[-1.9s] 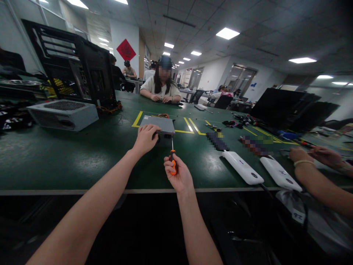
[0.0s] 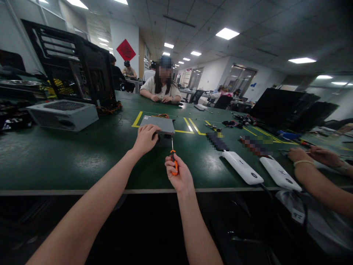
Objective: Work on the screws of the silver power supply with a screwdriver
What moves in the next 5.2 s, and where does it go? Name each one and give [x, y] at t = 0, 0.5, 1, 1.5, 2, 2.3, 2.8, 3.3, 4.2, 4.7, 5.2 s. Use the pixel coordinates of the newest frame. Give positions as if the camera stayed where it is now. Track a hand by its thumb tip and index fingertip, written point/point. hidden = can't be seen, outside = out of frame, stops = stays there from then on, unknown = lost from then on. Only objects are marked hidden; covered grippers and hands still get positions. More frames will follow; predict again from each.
orange and black screwdriver: [174, 158] [173, 158] [174, 159] [175, 158] [175, 159] [174, 159] [175, 157] [177, 156] [180, 153] [179, 153] [177, 144]
left hand: [156, 135]/[161, 131] [156, 135]/[161, 131] [156, 134]/[161, 131] [156, 135]/[161, 131] [156, 134]/[161, 131] [156, 135]/[161, 131] [156, 135]/[161, 131] [156, 135]/[161, 131] [171, 140]/[172, 131] [170, 137]/[171, 132] [170, 137]/[170, 132]
right hand: [174, 155]/[173, 155] [175, 156]/[173, 155] [175, 156]/[174, 155] [176, 155]/[174, 155] [176, 156]/[174, 154] [176, 155]/[173, 153] [175, 154]/[173, 153] [175, 158]/[176, 152] [181, 155]/[181, 149] [180, 155]/[180, 151] unknown

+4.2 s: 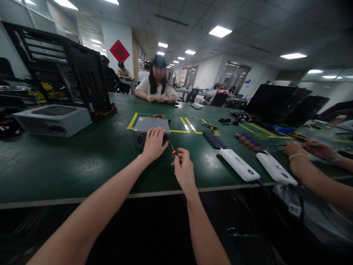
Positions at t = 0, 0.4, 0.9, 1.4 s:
orange and black screwdriver: [175, 154] [175, 154] [172, 144] [170, 137]

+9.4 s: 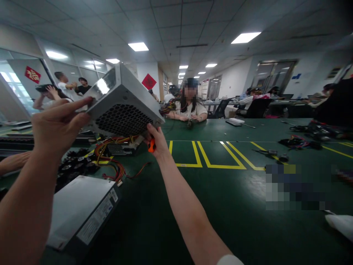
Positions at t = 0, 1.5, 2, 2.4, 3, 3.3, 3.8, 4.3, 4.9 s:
orange and black screwdriver: [152, 144] [252, 197] [264, 203] [260, 204] [261, 206] [276, 227] [274, 233] [290, 240] [279, 232]
silver power supply with honeycomb fan grille: [122, 103] [216, 189] [220, 193] stops
right hand: [146, 124]/[152, 125] [237, 174]/[233, 179] [244, 182]/[242, 183] [242, 185]/[240, 184] [245, 187]/[244, 189] [255, 204]/[254, 201] [258, 217]/[258, 203] [279, 227]/[268, 209] [282, 248]/[269, 224]

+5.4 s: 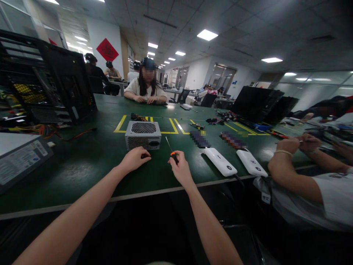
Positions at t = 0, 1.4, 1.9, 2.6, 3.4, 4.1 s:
orange and black screwdriver: [174, 155] [170, 167] [164, 170] [160, 171] [166, 165] [165, 163]
left hand: [150, 158]/[150, 158] [151, 138]/[152, 136] [153, 145]/[154, 143] [147, 145]/[152, 147] [154, 147]/[156, 146] [155, 148]/[157, 147]
right hand: [172, 159]/[173, 154] [168, 171]/[170, 165] [162, 173]/[165, 167] [158, 167]/[161, 163] [166, 160]/[166, 159] [164, 159]/[165, 158]

